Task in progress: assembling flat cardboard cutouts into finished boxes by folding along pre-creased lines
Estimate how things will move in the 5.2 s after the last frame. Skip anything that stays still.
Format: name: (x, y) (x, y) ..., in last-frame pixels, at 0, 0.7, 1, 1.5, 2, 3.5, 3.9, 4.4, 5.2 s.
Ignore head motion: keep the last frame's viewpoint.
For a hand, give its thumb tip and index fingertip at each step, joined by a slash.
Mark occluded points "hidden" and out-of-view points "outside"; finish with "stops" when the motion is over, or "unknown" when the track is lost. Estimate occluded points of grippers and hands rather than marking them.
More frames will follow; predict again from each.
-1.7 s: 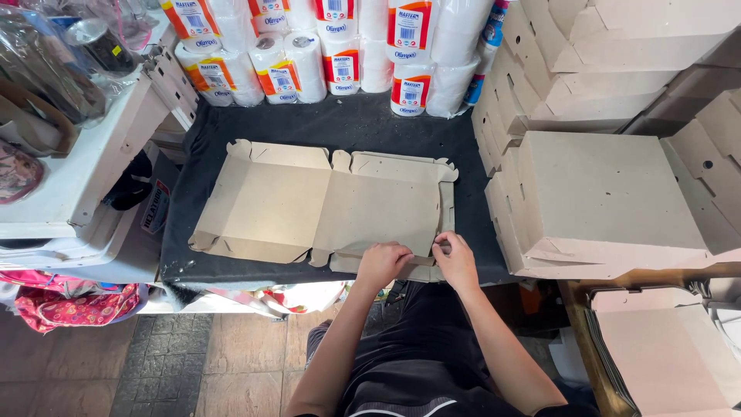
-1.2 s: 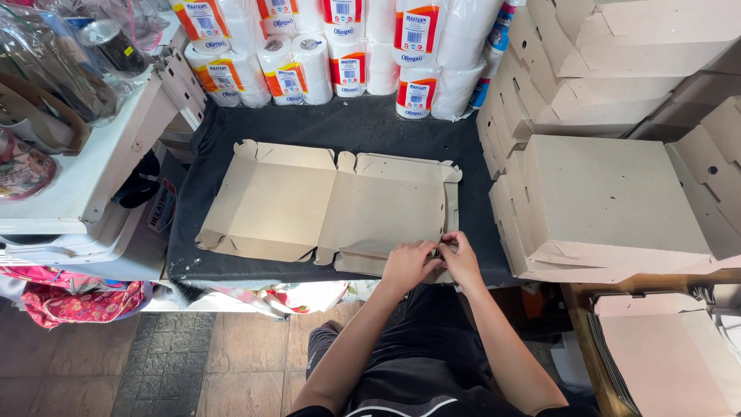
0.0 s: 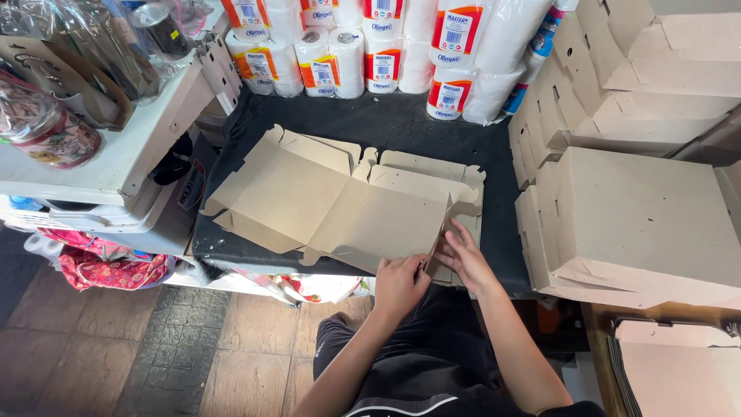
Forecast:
brown cardboard pizza box blank: (333, 208) (326, 226) (316, 227) (315, 226) (314, 220) (359, 214) (373, 217) (385, 214) (384, 226)
left hand: (421, 272)/(425, 258) (367, 293)/(375, 278) (338, 289)/(346, 276) (335, 287)/(342, 273) (356, 288)/(363, 273) (389, 252)/(387, 252) (406, 253)/(414, 245) (373, 274)/(372, 246) (377, 239)/(374, 237)
right hand: (447, 233)/(450, 219) (434, 190)/(428, 177) (408, 203)/(401, 193) (402, 209)/(396, 197) (407, 216)/(407, 196) (467, 240)/(459, 230) (424, 255)/(409, 250) (450, 240)/(426, 236) (454, 236)/(450, 244)

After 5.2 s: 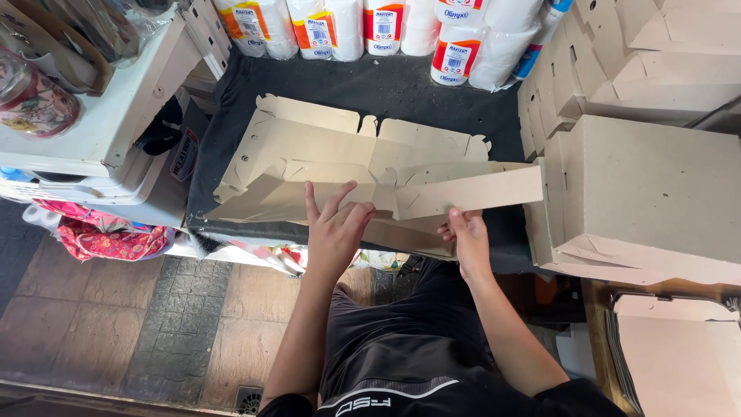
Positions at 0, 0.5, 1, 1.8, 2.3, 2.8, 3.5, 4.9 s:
left hand: (374, 213)/(370, 210) (410, 226)/(398, 205) (392, 230)/(402, 213) (398, 230)/(397, 223) (398, 224)/(394, 223) (398, 221)/(396, 222) (397, 220)/(392, 222) (404, 208)/(397, 179)
right hand: (455, 209)/(450, 217) (451, 198)/(469, 198) (431, 195)/(450, 180) (426, 197)/(440, 180) (429, 193)/(440, 178) (431, 190)/(442, 175) (435, 189)/(447, 175) (435, 192)/(436, 182)

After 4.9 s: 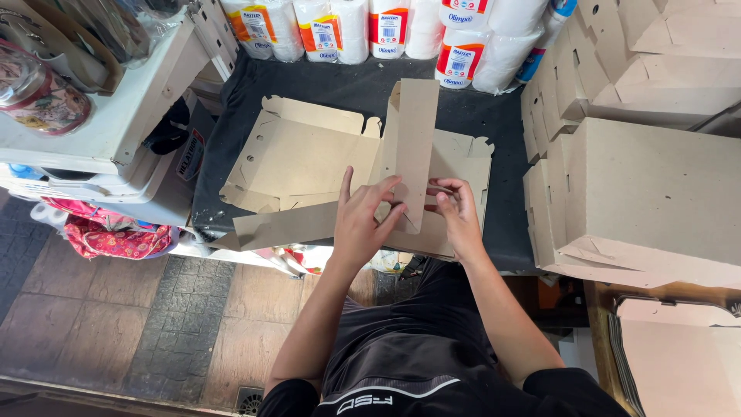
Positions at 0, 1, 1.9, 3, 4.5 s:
brown cardboard pizza box blank: (388, 185) (417, 139) (355, 177) (365, 173) (365, 194)
left hand: (406, 206)/(400, 177) (330, 206)/(327, 196) (308, 224)/(301, 204) (320, 218)/(324, 206) (302, 231)/(304, 214)
right hand: (438, 190)/(438, 181) (494, 185)/(498, 157) (439, 190)/(443, 173) (405, 224)/(423, 191) (478, 159)/(494, 142)

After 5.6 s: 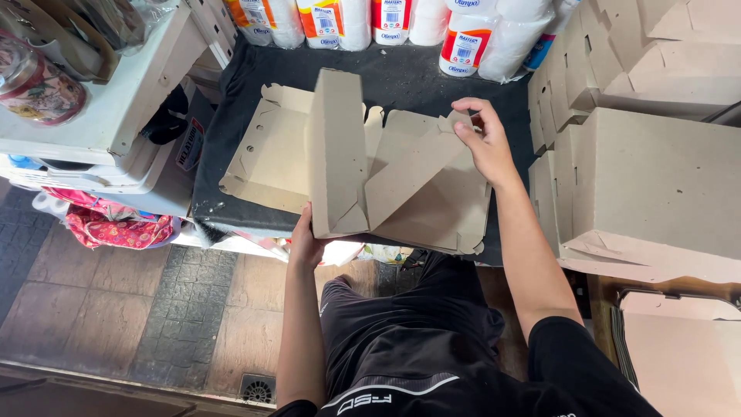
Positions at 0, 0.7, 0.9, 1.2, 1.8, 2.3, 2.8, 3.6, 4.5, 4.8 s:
brown cardboard pizza box blank: (373, 168) (395, 171) (396, 173) (392, 172) (398, 172) (395, 173) (394, 159) (397, 139) (386, 151) (376, 160)
left hand: (306, 200)/(324, 200) (334, 202)/(351, 213) (336, 204)/(354, 213) (333, 205)/(352, 214) (329, 202)/(351, 210) (326, 206)/(348, 211) (322, 204)/(320, 190) (362, 208)/(324, 179) (361, 215)/(329, 185) (373, 219)/(352, 185)
right hand: (457, 119)/(456, 106) (478, 120)/(459, 120) (469, 126)/(455, 124) (456, 159)/(462, 131) (457, 175)/(463, 140) (458, 162)/(471, 124) (440, 190)/(462, 153) (463, 161)/(463, 145) (471, 175)/(464, 136) (464, 174)/(458, 143)

